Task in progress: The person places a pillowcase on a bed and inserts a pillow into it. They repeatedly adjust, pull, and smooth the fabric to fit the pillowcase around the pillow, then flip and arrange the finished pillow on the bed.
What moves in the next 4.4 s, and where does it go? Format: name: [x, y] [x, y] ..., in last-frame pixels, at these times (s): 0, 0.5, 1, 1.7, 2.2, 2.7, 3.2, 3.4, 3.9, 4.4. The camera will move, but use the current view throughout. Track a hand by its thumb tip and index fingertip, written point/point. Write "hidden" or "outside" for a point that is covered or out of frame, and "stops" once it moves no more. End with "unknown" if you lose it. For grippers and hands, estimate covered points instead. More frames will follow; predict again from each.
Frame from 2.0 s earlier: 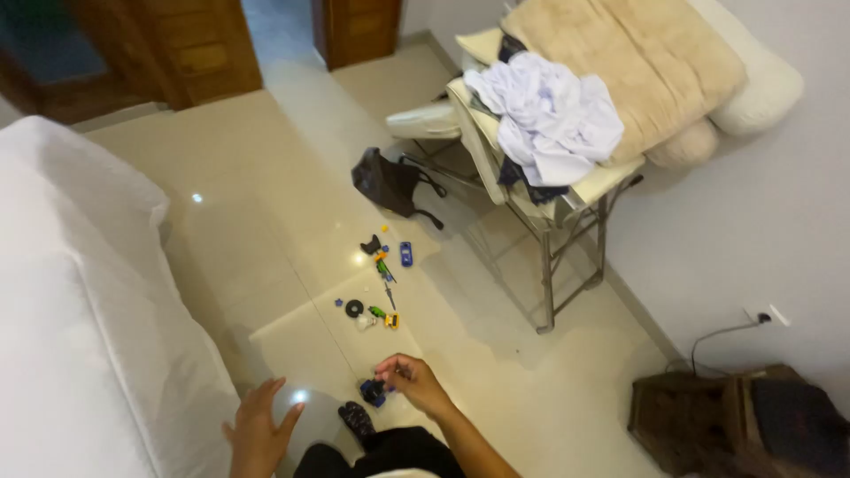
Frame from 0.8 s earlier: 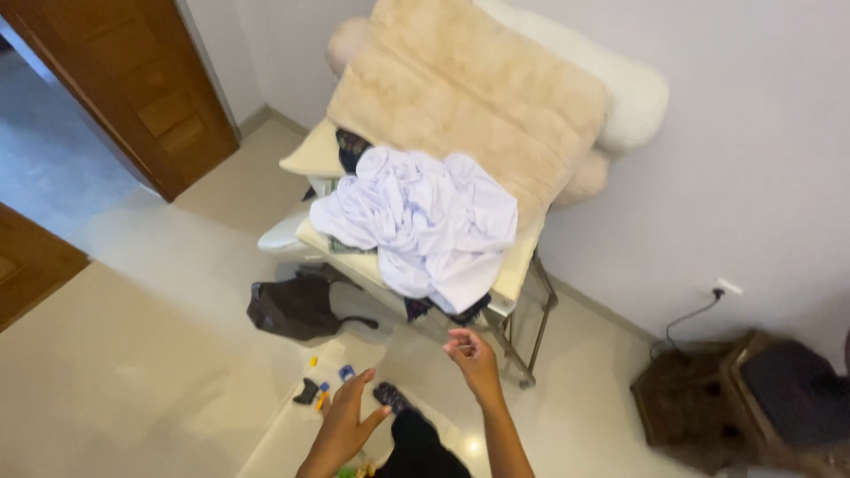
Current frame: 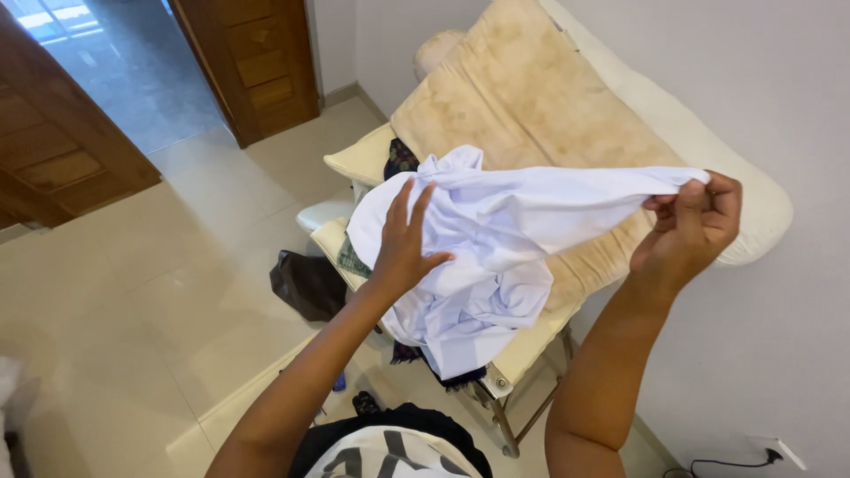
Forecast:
white pillowcase: [471, 215] [421, 129] [407, 192] [384, 239] [382, 326] outside hidden hidden outside hidden
stained beige pillow: [538, 133] [538, 133] [519, 130] [467, 122] [526, 251] hidden hidden hidden hidden hidden
left hand: [454, 261]/[431, 188] [354, 93]/[363, 101] [419, 247]/[429, 235] [417, 221]/[427, 217] [417, 213]/[440, 206] outside unknown
right hand: [688, 179]/[688, 183] [584, 209]/[587, 202] [564, 141]/[616, 120] [477, 195]/[505, 166] [639, 217]/[633, 244] outside unknown

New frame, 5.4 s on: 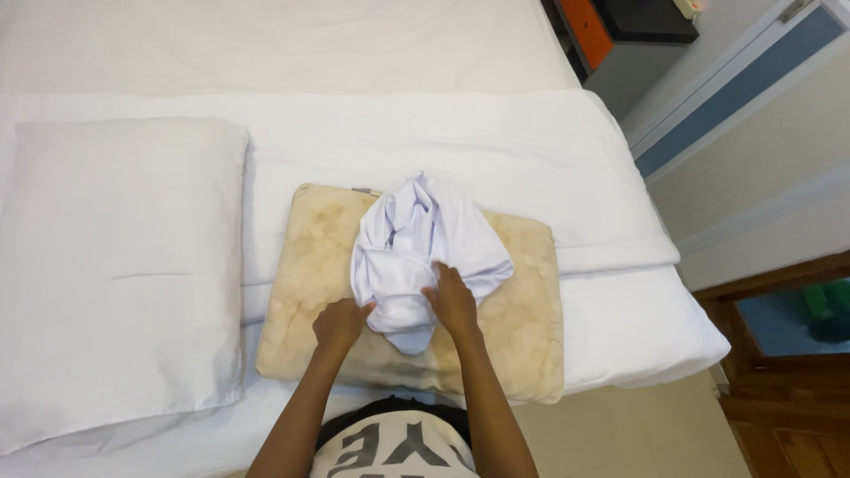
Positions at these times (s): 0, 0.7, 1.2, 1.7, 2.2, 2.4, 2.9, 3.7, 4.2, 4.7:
white pillowcase: [418, 255] [400, 259] [399, 247] [415, 309] [407, 311] [395, 225] [385, 267] [388, 283] [388, 279] [396, 307]
left hand: [373, 303]/[355, 318] [338, 277]/[347, 256] [345, 298]/[333, 269] [255, 317]/[256, 302] [294, 291]/[282, 288] [152, 269]/[141, 258] [288, 367]/[277, 355] [287, 399]/[283, 393] [313, 279]/[299, 254] [293, 382]/[282, 377]
right hand: [426, 285]/[439, 259] [400, 270]/[418, 238] [457, 199]/[459, 203] [571, 279]/[588, 278] [506, 207]/[496, 196] [639, 136]/[634, 127] [579, 274]/[581, 274] [499, 310]/[519, 297] [504, 221]/[507, 212] [535, 352]/[547, 346]

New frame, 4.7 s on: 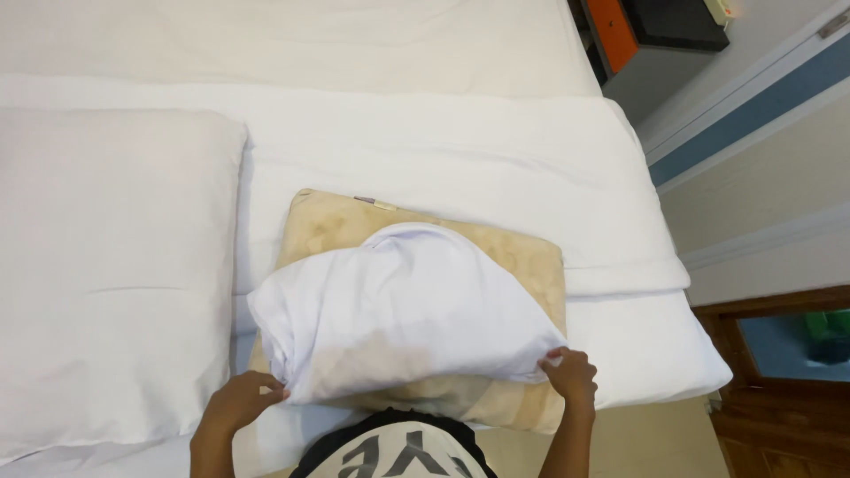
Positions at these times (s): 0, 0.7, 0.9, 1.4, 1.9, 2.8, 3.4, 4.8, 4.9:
white pillowcase: [398, 312] [426, 266] [447, 289] [422, 307] [418, 303] [415, 299] [406, 309] [385, 218] [388, 224]
left hand: [291, 392]/[280, 384] [313, 252]/[289, 254] [356, 359]/[342, 353] [343, 319]/[328, 329] [401, 327]/[404, 344] [417, 307]/[412, 314] [375, 328]/[381, 312] [375, 301]/[383, 283] [358, 287]/[363, 261]
right hand: [539, 364]/[551, 358] [562, 208]/[563, 197] [588, 300]/[582, 288] [496, 300]/[509, 299] [463, 331]/[470, 332] [510, 298]/[510, 307] [454, 328]/[448, 299] [416, 311]/[426, 289] [467, 292]/[471, 286]

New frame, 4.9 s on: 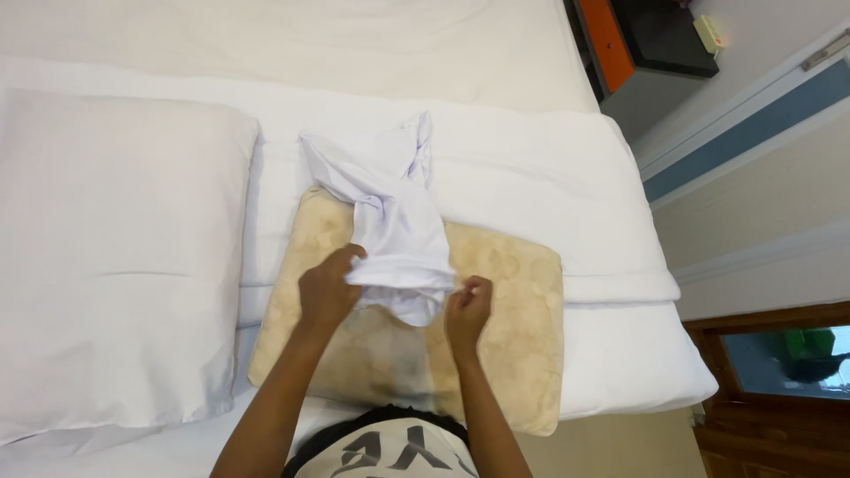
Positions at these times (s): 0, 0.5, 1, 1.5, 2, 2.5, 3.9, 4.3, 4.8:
white pillowcase: [388, 219] [355, 221] [378, 252] [325, 230] [311, 233] [263, 214] [319, 308] [346, 261] [316, 259]
stained beige pillow: [412, 312] [412, 312] [412, 312] [412, 312] [412, 312] [412, 312] [610, 413] [622, 342] [564, 351]
left hand: [354, 278]/[361, 252] [284, 285]/[267, 254] [356, 374]/[327, 302] [298, 260]/[298, 245] [262, 272]/[274, 252] [185, 287]/[198, 254] [434, 390]/[431, 387] [404, 347]/[395, 316] [372, 349]/[363, 351]
right hand: [462, 290]/[466, 284] [414, 293]/[415, 276] [469, 304]/[507, 293] [359, 346]/[388, 282] [338, 321]/[355, 275] [368, 219]/[381, 195] [673, 407]/[656, 385] [680, 406]/[680, 373] [495, 352]/[507, 309]

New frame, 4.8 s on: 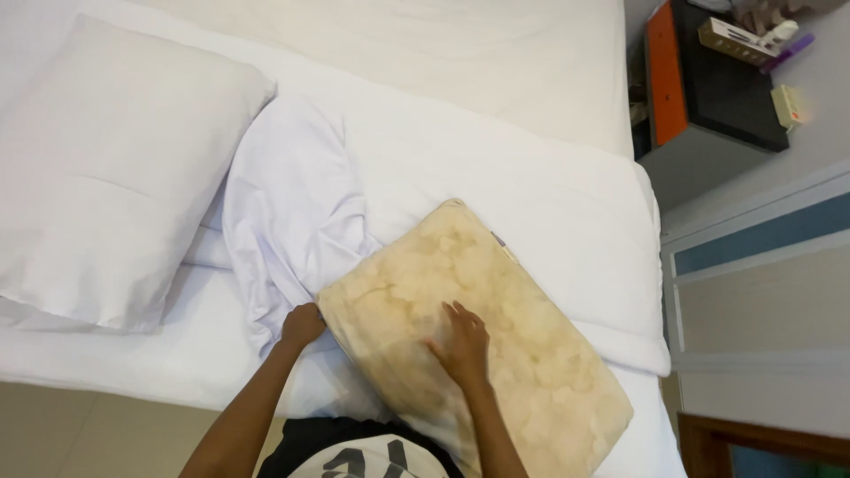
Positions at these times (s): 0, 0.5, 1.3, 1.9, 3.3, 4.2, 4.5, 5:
white pillowcase: [295, 219] [308, 220] [350, 191] [343, 193] [352, 236] [409, 221] [403, 236] [397, 236]
stained beige pillow: [471, 352] [497, 337] [499, 374] [481, 363] [494, 372] [505, 326] [489, 341] [498, 322]
left hand: [325, 318]/[317, 318] [344, 311]/[344, 310] [461, 197]/[460, 199] [472, 214]/[472, 219] [371, 371]/[360, 347] [347, 303]/[328, 274] [334, 267]/[351, 291] [350, 224]/[369, 226]
right hand: [421, 344]/[445, 304] [413, 323]/[416, 297] [465, 393]/[471, 382] [431, 384]/[434, 369] [384, 337]/[403, 313] [562, 288]/[582, 301] [517, 300]/[541, 295] [402, 302]/[427, 272]

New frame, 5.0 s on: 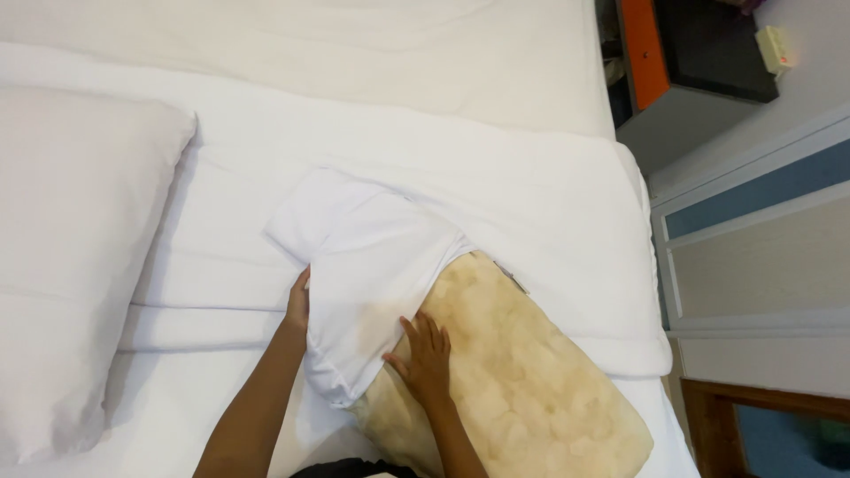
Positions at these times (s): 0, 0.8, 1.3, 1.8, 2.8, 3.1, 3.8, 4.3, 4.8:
white pillowcase: [369, 272] [326, 257] [332, 250] [338, 255] [373, 278] [361, 285] [326, 294] [301, 277] [329, 314]
stained beige pillow: [491, 378] [490, 372] [490, 372] [487, 374] [509, 390] [501, 387] [585, 468] [506, 474] [502, 467]
left hand: [314, 268]/[337, 263] [198, 188]/[203, 177] [351, 367]/[321, 355] [327, 368]/[333, 357] [442, 408]/[434, 406] [402, 390]/[397, 386] [421, 303]/[383, 278] [323, 304]/[325, 297] [396, 401]/[399, 393]
right hand: [384, 355]/[407, 318] [404, 340]/[413, 321] [357, 423]/[366, 352] [428, 351]/[430, 350] [461, 331]/[494, 307] [498, 289]/[536, 269] [520, 378]/[526, 365] [406, 400]/[415, 349] [413, 365]/[416, 343]

